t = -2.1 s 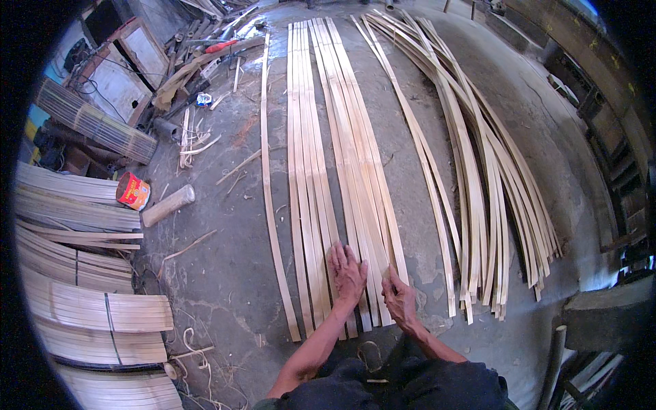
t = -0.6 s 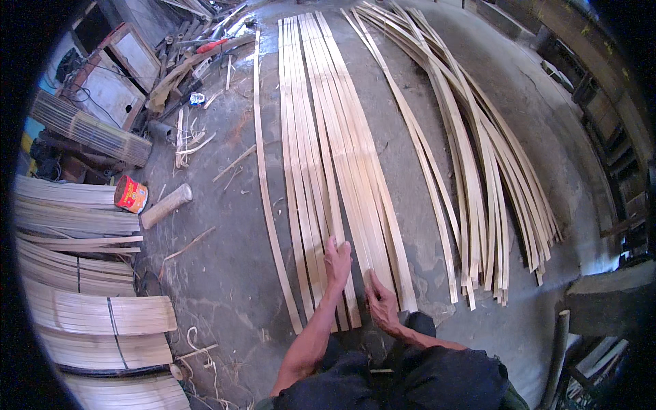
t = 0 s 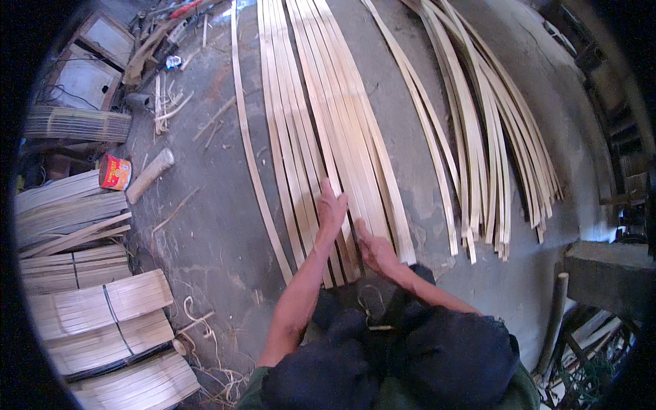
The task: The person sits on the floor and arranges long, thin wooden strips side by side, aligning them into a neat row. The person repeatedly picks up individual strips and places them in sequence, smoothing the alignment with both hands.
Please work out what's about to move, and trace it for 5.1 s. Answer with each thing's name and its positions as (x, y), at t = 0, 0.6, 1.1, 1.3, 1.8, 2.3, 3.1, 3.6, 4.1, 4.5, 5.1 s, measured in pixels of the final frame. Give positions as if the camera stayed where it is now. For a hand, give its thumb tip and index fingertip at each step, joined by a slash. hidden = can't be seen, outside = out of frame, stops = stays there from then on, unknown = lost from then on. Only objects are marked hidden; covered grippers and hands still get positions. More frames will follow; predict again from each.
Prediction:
long thin pale wooden strip: (311, 115) (320, 134) (328, 139) (329, 142) (330, 138) (325, 123) (307, 100) (307, 101) (271, 106) (266, 112) (271, 114)
left hand: (341, 195)/(329, 183) (345, 191)/(328, 183) (350, 195)/(329, 178) (351, 194)/(329, 178) (348, 191)/(331, 179) (341, 187)/(334, 181) (336, 192)/(318, 175) (333, 187)/(316, 178) (289, 192)/(273, 181) (286, 201)/(271, 191) (292, 206)/(276, 194)
right hand: (361, 244)/(361, 218) (371, 242)/(366, 230) (381, 244)/(370, 226) (380, 244)/(369, 226) (371, 250)/(365, 229) (364, 254)/(361, 233) (357, 255)/(358, 232) (359, 254)/(359, 232) (362, 254)/(361, 232) stops

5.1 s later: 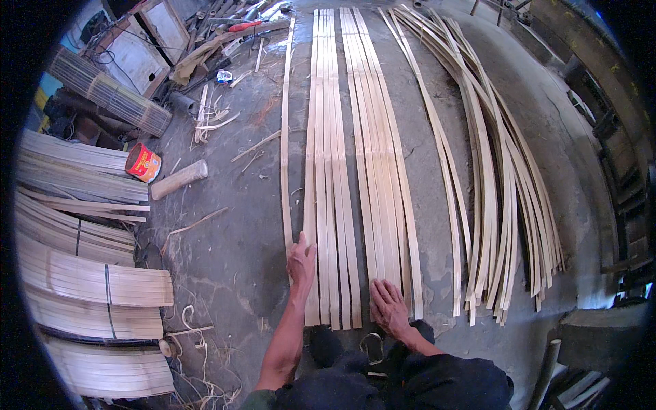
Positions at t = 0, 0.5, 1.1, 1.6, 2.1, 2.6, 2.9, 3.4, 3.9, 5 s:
long thin pale wooden strip: (310, 157) (288, 152) (292, 156) (295, 153) (300, 155) (301, 153) (299, 153) (299, 153) (299, 155) (398, 148)
long thin pale wooden strip: (399, 154) (399, 154) (404, 157) (419, 156) (431, 157) stops
long thin pale wooden strip: (392, 155) (392, 155) (392, 155) (392, 155) (392, 158) (399, 157) (397, 157) (396, 157) (403, 154) (413, 158)
left hand: (312, 247)/(299, 233) (292, 243)/(282, 232) (296, 250)/(282, 239) (296, 247)/(288, 245) (302, 249)/(297, 247) (304, 250)/(299, 247) (303, 250)/(297, 247) (304, 249)/(300, 246) (304, 247)/(302, 247) (395, 235)/(389, 226)
right hand: (372, 304)/(373, 285) (376, 300)/(377, 283) (408, 281)/(419, 264) (424, 275)/(433, 259) (404, 277)/(412, 260) (412, 272)/(419, 257) (409, 272)/(415, 255) (409, 271)/(415, 256) (419, 268)/(429, 254) (401, 277)/(408, 258)

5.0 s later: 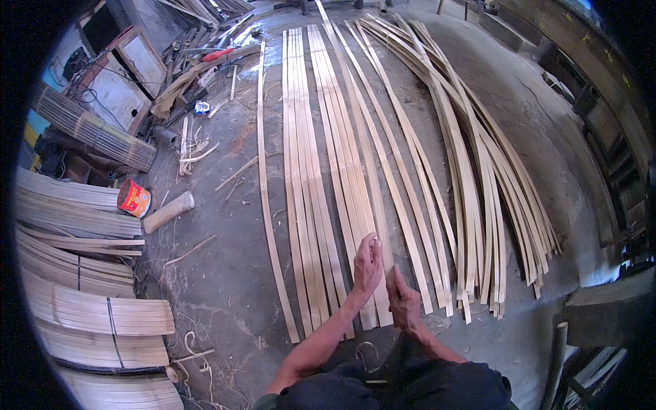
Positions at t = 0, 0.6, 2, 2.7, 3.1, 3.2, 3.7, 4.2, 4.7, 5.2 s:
left hand: (378, 244)/(371, 236) (384, 281)/(379, 258) (389, 283)/(387, 261) stops
right hand: (389, 284)/(394, 265) (396, 283)/(400, 268) (423, 273)/(433, 257) (400, 289)/(408, 271) (399, 291)/(405, 273) (399, 291)/(404, 273) (410, 285)/(416, 268) (431, 276)/(437, 263) (429, 278)/(437, 266) (411, 282)/(416, 269)

